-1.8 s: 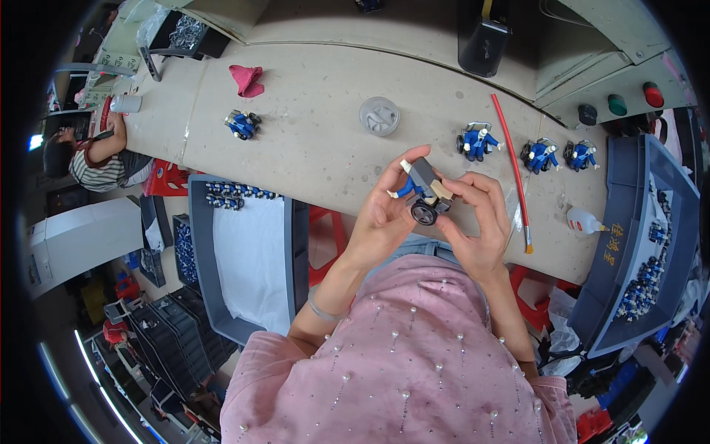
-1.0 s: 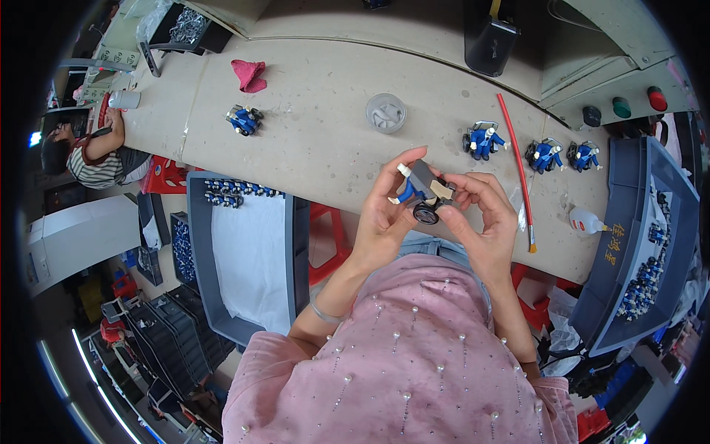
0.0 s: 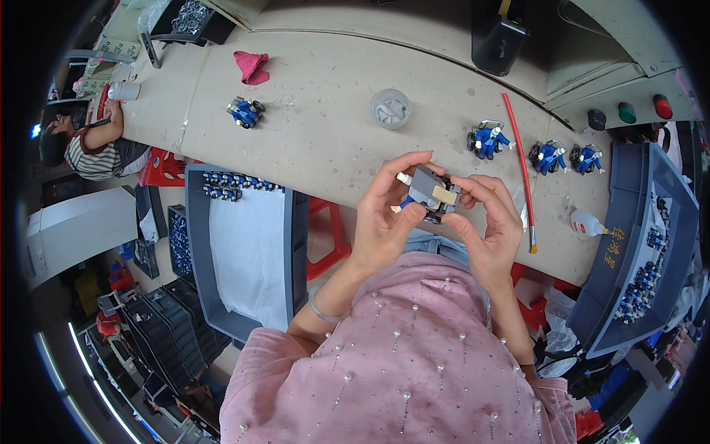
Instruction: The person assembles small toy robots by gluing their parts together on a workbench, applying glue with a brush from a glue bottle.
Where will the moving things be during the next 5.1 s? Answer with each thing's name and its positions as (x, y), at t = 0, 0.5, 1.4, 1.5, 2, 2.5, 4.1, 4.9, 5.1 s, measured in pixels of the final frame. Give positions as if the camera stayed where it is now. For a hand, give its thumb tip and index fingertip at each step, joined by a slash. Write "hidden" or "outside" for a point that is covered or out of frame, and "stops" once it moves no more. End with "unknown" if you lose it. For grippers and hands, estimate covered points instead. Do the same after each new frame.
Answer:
blue toy figure in wheelchair: (428, 193) (428, 191) (436, 194) (437, 194) (432, 192) (427, 203) (426, 196) (416, 203) (419, 203)
left hand: (432, 205)/(423, 154) (431, 198)/(423, 150) (421, 192)/(433, 170) (422, 193)/(434, 167) (415, 199)/(425, 152) (401, 186)/(442, 170) (397, 175)/(428, 158) (396, 184)/(427, 165) (391, 181)/(426, 163)
right hand: (441, 219)/(459, 180) (439, 216)/(458, 178) (430, 227)/(461, 223) (429, 227)/(461, 224) (439, 214)/(462, 176) (469, 200)/(460, 185) (443, 207)/(454, 174) (423, 235)/(492, 190) (429, 234)/(492, 194)

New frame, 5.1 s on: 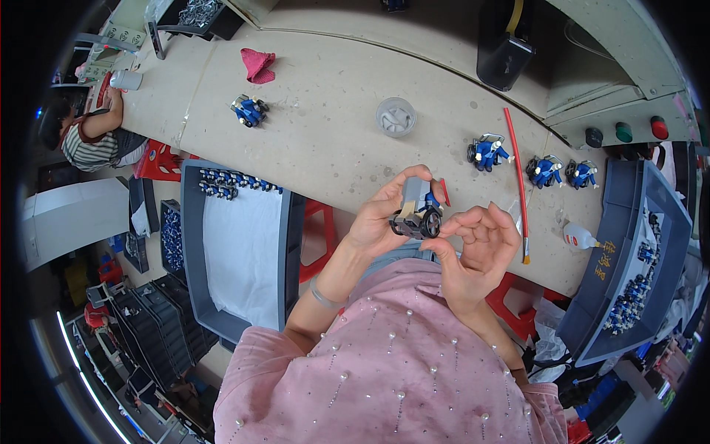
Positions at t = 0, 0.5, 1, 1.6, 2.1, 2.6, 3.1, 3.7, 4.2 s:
blue toy figure in wheelchair: (419, 211) (425, 205) (429, 204) (435, 201) (437, 192) (433, 195) (444, 200) (404, 220) (383, 203)
left hand: (394, 189)/(428, 173) (407, 179)/(434, 174) (398, 177)/(423, 183) (414, 179)/(433, 169) (445, 227)/(435, 172) (436, 225)/(431, 171) (440, 230)/(434, 173) (413, 220)/(419, 204) (393, 205)/(391, 185)
right hand: (428, 242)/(491, 206) (422, 231)/(441, 195) (425, 228)/(450, 188) (454, 219)/(441, 190) (447, 219)/(442, 186) (470, 201)/(478, 176) (470, 198)/(472, 185) (452, 210)/(454, 198) (449, 195)/(454, 181)

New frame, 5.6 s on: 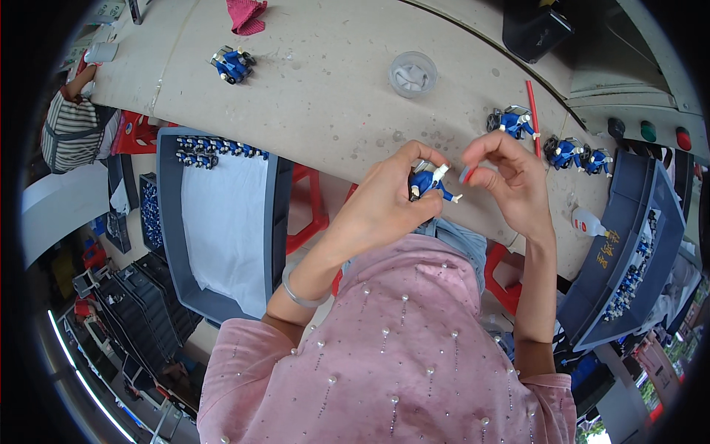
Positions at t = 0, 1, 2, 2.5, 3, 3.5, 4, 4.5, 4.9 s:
blue toy figure in wheelchair: (428, 184) (440, 203) (440, 211) (440, 211) (438, 215) (438, 214) (434, 218) (431, 219) (411, 179)
small red triangular piece: (468, 174) hidden hidden hidden hidden hidden hidden hidden (456, 163)
left hand: (431, 197)/(437, 170) (447, 219)/(450, 166) (436, 229)/(458, 169) (442, 223)/(453, 165) (437, 235)/(456, 173) (434, 230)/(457, 173) (433, 234)/(452, 177) (431, 235)/(450, 178) (422, 191)/(415, 138)
right hand: (471, 163)/(470, 149) (469, 219)/(493, 203) (475, 227)/(510, 216) (470, 229)/(502, 229) (470, 231)/(509, 233) (472, 233)/(507, 232) (464, 236)/(494, 238) (467, 232)/(497, 235) (467, 161)/(495, 160)

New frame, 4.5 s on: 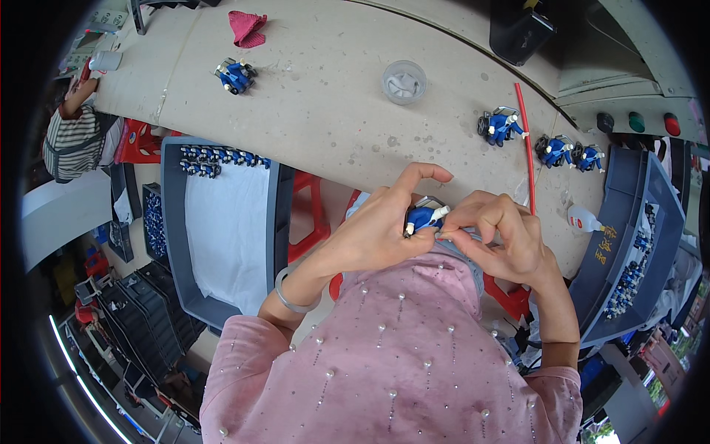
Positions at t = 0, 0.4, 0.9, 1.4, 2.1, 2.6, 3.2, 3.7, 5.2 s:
blue toy figure in wheelchair: (424, 218) (403, 180) (405, 163) (396, 169) (404, 149) (421, 133) (453, 120) (444, 116) (470, 136)
small strip of yellow tape: hidden hidden hidden hidden hidden hidden (541, 26) (539, 24) (491, 113)
left hand: (425, 233)/(440, 178) (413, 192)/(405, 141) (417, 170)/(406, 130) (427, 161)/(427, 165) (425, 167)/(418, 124) (434, 154)/(428, 103) (466, 142)/(461, 88) (458, 138)/(453, 88) (489, 164)/(466, 94)
right hand: (458, 228)/(487, 228) (458, 162)/(484, 159) (447, 159)/(458, 156) (566, 74)/(560, 69) (539, 4)/(551, 19) (555, 21)/(560, 20) (542, 34)/(555, 34) (550, 38)/(559, 31) (491, 118)/(511, 92)

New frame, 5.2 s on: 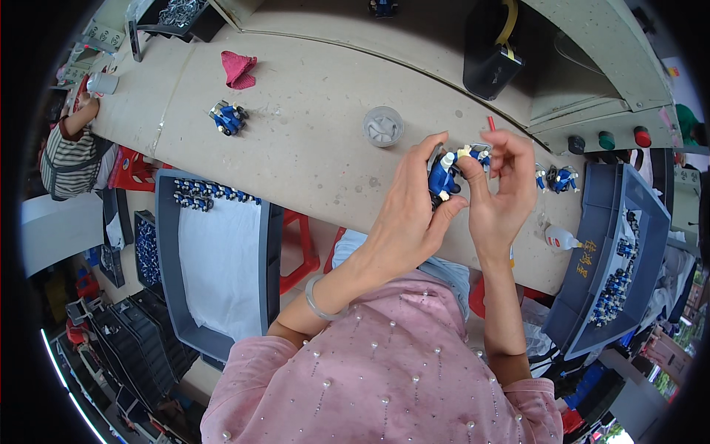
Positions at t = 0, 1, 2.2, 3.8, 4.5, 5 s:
blue toy figure in wheelchair: (444, 175) (268, 85) (288, 56) stops
blue toy figure in wheelchair: (229, 118) (229, 118) (230, 110) (425, 163) (419, 179) (406, 192)
small strip of yellow tape: (510, 53) (510, 53) hidden (440, 168) (439, 161) hidden
left hand: (462, 201)/(438, 138) (275, 85)/(269, 62) (245, 114)/(219, 97) (426, 175)/(429, 130) (421, 189)/(426, 142) (413, 196)/(410, 154)
right hand: (463, 158)/(481, 133) (532, 57)/(536, 60) (532, 56)/(539, 54) (437, 172)/(457, 144) (425, 173)/(445, 152) (408, 187)/(418, 171)

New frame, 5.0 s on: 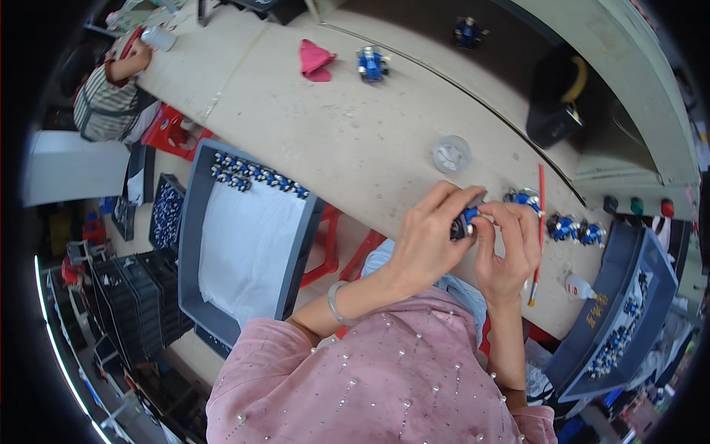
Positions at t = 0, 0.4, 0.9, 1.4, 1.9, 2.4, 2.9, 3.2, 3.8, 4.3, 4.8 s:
blue toy figure in wheelchair: (372, 64) (372, 64) (372, 64) (377, 70) (333, 74) (278, 54) stops
blue toy figure in wheelchair: (465, 221) (349, 123) (337, 77) hidden hidden hidden (263, 65) stops
left hand: (470, 225)/(476, 187) (370, 135)/(363, 110) (345, 88)/(338, 70) (373, 75)/(365, 54) (317, 75)/(322, 50) (270, 56)/(268, 38) (262, 54)/(251, 24) (398, 157)/(416, 115) (490, 240)/(514, 217) (488, 227)/(504, 193) (514, 214)/(523, 176)
right hand: (471, 217)/(484, 205) (501, 199)/(504, 182) (507, 212)/(506, 199) (495, 218)/(493, 210) (499, 207)/(497, 199) (508, 190)/(507, 181) (636, 318)/(623, 318) (631, 334)/(617, 339) (584, 327)/(579, 328) (559, 227)/(581, 217) (565, 226)/(577, 214)

